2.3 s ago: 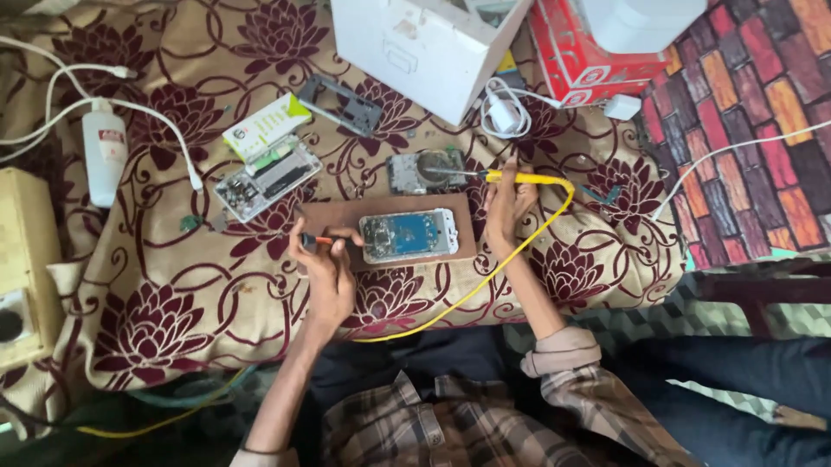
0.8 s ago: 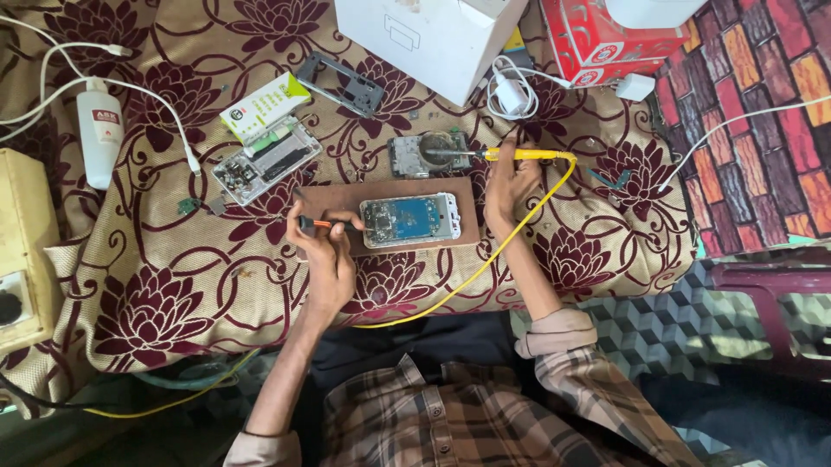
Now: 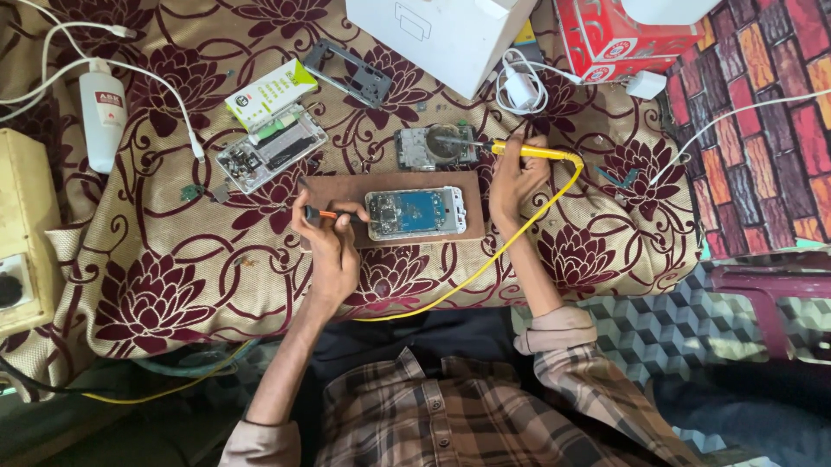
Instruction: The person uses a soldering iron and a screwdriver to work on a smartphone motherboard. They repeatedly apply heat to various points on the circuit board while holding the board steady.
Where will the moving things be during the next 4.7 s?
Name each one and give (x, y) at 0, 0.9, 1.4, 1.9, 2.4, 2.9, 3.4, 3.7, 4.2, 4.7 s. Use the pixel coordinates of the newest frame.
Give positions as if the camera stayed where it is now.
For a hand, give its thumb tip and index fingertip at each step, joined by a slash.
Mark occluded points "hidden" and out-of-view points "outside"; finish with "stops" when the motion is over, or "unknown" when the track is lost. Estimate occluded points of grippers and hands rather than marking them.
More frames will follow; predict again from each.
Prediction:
yellow soldering iron: (505, 148) (505, 158) (553, 225) (551, 270) (537, 292) (530, 291) (526, 299) (523, 302) (524, 294) (517, 288)
black and orange screwdriver: (330, 215) (327, 228) (306, 285) (306, 284) (314, 272) (321, 279) (315, 289) (314, 290) (314, 283) (314, 279)
left hand: (341, 215)/(311, 186) (338, 219)/(307, 187) (321, 281)/(283, 254) (319, 283)/(281, 256) (326, 268)/(293, 241) (333, 273)/(301, 250) (326, 287)/(296, 269) (325, 288)/(292, 268) (323, 281)/(295, 264) (323, 273)/(292, 251)
right hand: (516, 127)/(513, 151) (514, 135)/(512, 155) (571, 200)/(556, 224) (574, 256)/(562, 255) (574, 296)/(557, 279) (563, 287)/(546, 277) (558, 298)/(541, 290) (550, 300)/(537, 295) (550, 291)/(537, 289) (541, 284)/(528, 285)

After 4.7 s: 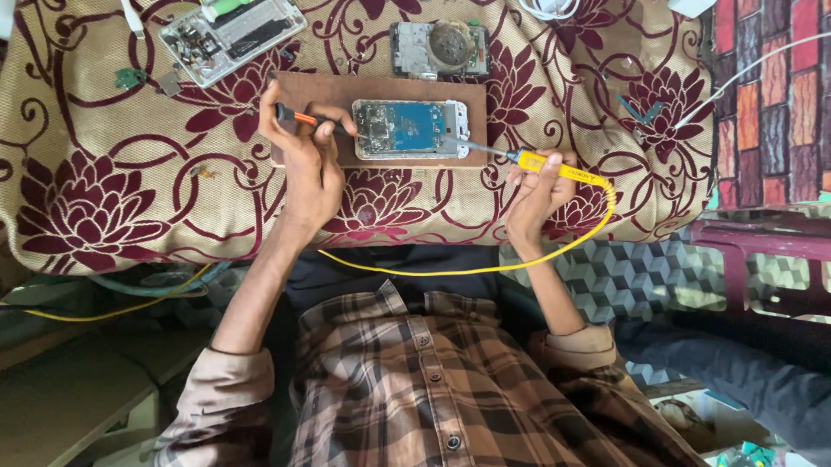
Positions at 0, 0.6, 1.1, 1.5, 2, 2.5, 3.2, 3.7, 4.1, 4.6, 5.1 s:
yellow soldering iron: (531, 161) (467, 176) (473, 183) (469, 183) (464, 179) (465, 179) (465, 174) (464, 178) (449, 189) (424, 175) (429, 125)
left hand: (317, 115)/(281, 79) (312, 130)/(271, 94) (323, 130)/(286, 93) (321, 127)/(284, 94) (322, 129)/(285, 94) (317, 128)/(282, 91) (321, 122)/(287, 89) (321, 123)/(289, 88) (315, 125)/(283, 89) (312, 125)/(275, 89) (312, 131)/(275, 95)
right hand: (559, 155)/(542, 158) (478, 178)/(479, 171) (489, 187)/(485, 181) (483, 188)/(480, 181) (475, 185)/(475, 177) (480, 182)/(476, 177) (480, 177)/(477, 171) (477, 180)/(476, 173) (460, 193)/(466, 189) (428, 168)/(445, 184) (402, 109)/(417, 131)

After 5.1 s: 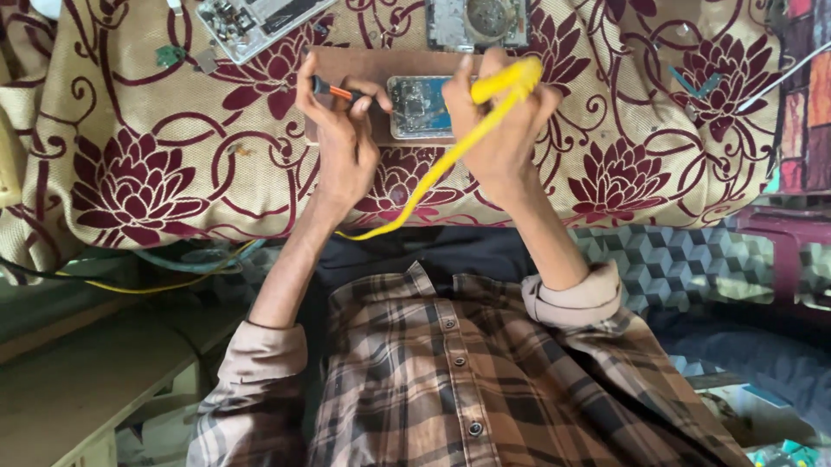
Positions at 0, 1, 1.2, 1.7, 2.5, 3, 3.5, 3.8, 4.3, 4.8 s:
yellow soldering iron: (486, 90) (514, 152) (513, 152) (516, 126) (518, 181) (509, 184) (482, 178) (464, 152) (436, 121) (440, 162)
black and orange screwdriver: (343, 93) (352, 104) (350, 108) (352, 110) (335, 105) (334, 103) (327, 95) (329, 93) (319, 99) (319, 101)
left hand: (355, 99)/(318, 56) (367, 109)/(329, 75) (365, 111)/(327, 75) (366, 116)/(328, 80) (352, 112)/(307, 67) (349, 111)/(309, 63) (343, 101)/(304, 55) (341, 108)/(304, 52) (333, 108)/(292, 60) (333, 115)/(290, 68)
right hand: (456, 72)/(471, 97) (527, 135)/(534, 159) (533, 138)/(536, 168) (521, 102)/(530, 139) (555, 181)/(535, 176) (539, 185)/(525, 183) (502, 173)/(507, 190) (467, 130)/(482, 166) (408, 124)/(427, 123) (435, 133)/(458, 166)

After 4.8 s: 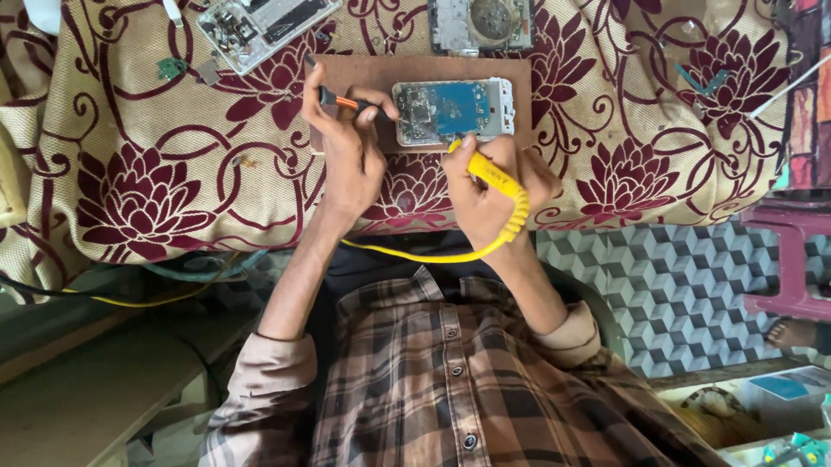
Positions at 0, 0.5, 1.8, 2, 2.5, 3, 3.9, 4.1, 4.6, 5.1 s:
yellow soldering iron: (466, 154) (490, 115) (520, 147) (515, 147) (497, 110) (512, 80) (528, 112) (530, 122) (571, 118) (607, 110)
black and orange screwdriver: (348, 102) (341, 107) (349, 98) (351, 98) (357, 114) (360, 119) (363, 129) (360, 132) (350, 120) (368, 106)
left hand: (359, 115)/(325, 73) (355, 119)/(318, 72) (360, 109)/(323, 63) (361, 110)/(327, 64) (367, 119)/(330, 85) (372, 131)/(336, 93) (374, 137)/(340, 105) (370, 137)/(337, 100) (363, 129)/(326, 90) (380, 119)/(343, 68)
right hand: (461, 128)/(482, 158) (506, 90)/(508, 125) (547, 136)/(525, 149) (540, 132)/(527, 148) (492, 88)/(506, 116) (489, 71)/(505, 87) (543, 92)/(538, 126) (547, 102)/(545, 127) (601, 98)/(577, 119) (637, 114)/(612, 109)

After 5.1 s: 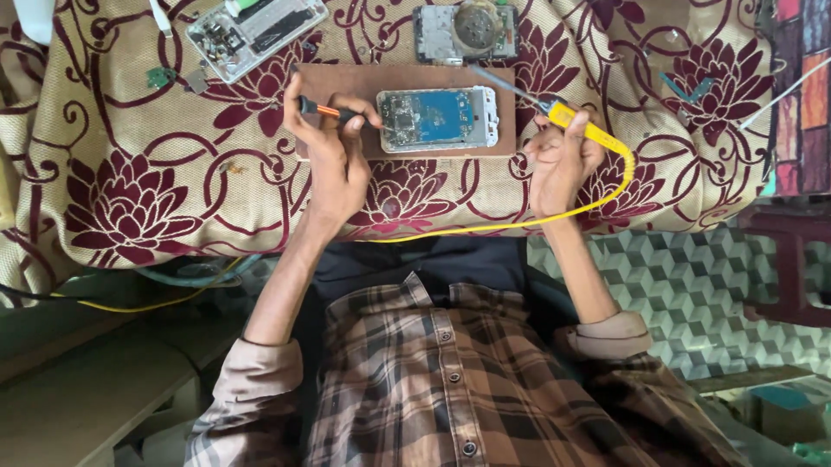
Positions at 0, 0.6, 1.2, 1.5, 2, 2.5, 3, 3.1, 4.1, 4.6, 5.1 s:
yellow soldering iron: (561, 115) (565, 128) (489, 140) (508, 134) (506, 134) (505, 132) (507, 133) (510, 133) (481, 148) (481, 153) (486, 143)
black and orange screwdriver: (330, 112) (340, 94) (330, 93) (326, 99) (340, 95) (337, 97) (341, 100) (339, 100) (325, 108) (326, 113) (324, 105)
left hand: (344, 123)/(302, 76) (360, 99)/(314, 64) (351, 99)/(303, 61) (347, 104)/(300, 64) (360, 100)/(317, 61) (356, 102)/(315, 63) (358, 104)/(316, 68) (357, 106)/(315, 66) (342, 119)/(298, 72) (342, 126)/(295, 79) (343, 118)/(292, 72)
right hand: (587, 119)/(567, 115) (586, 125)/(582, 119) (494, 147)/(501, 132) (525, 145)/(521, 124) (524, 141)/(516, 124) (526, 137)/(514, 122) (528, 142)/(515, 125) (532, 143)/(518, 127) (498, 158)/(492, 140) (502, 160)/(493, 147) (507, 151)/(498, 134)

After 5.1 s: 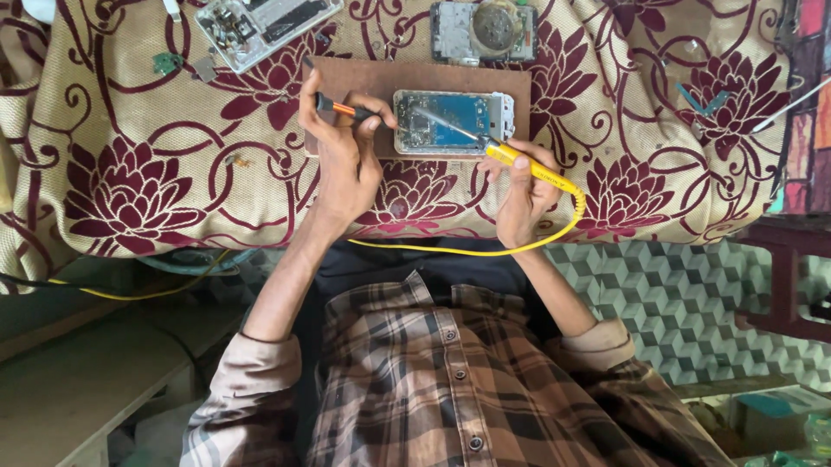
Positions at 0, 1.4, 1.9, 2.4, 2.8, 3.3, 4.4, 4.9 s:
yellow soldering iron: (500, 152) (512, 159) (520, 157) (515, 153) (513, 129) (505, 140) (543, 176) (551, 177)
black and orange screwdriver: (345, 109) (357, 112) (355, 111) (347, 106) (347, 76) (344, 92) (351, 141) (399, 121)
left hand: (362, 121)/(318, 76) (376, 119)/(334, 81) (384, 120)/(329, 72) (374, 114)/(317, 65) (376, 89)/(321, 31) (369, 104)/(315, 53) (345, 154)/(359, 152) (353, 160)/(377, 157)
right hand: (520, 161)/(512, 144) (527, 174)/(527, 151) (536, 170)/(532, 149) (536, 162)/(527, 144) (534, 135)/(524, 118) (520, 148)/(514, 132) (564, 187)/(551, 166) (575, 188)/(559, 169)

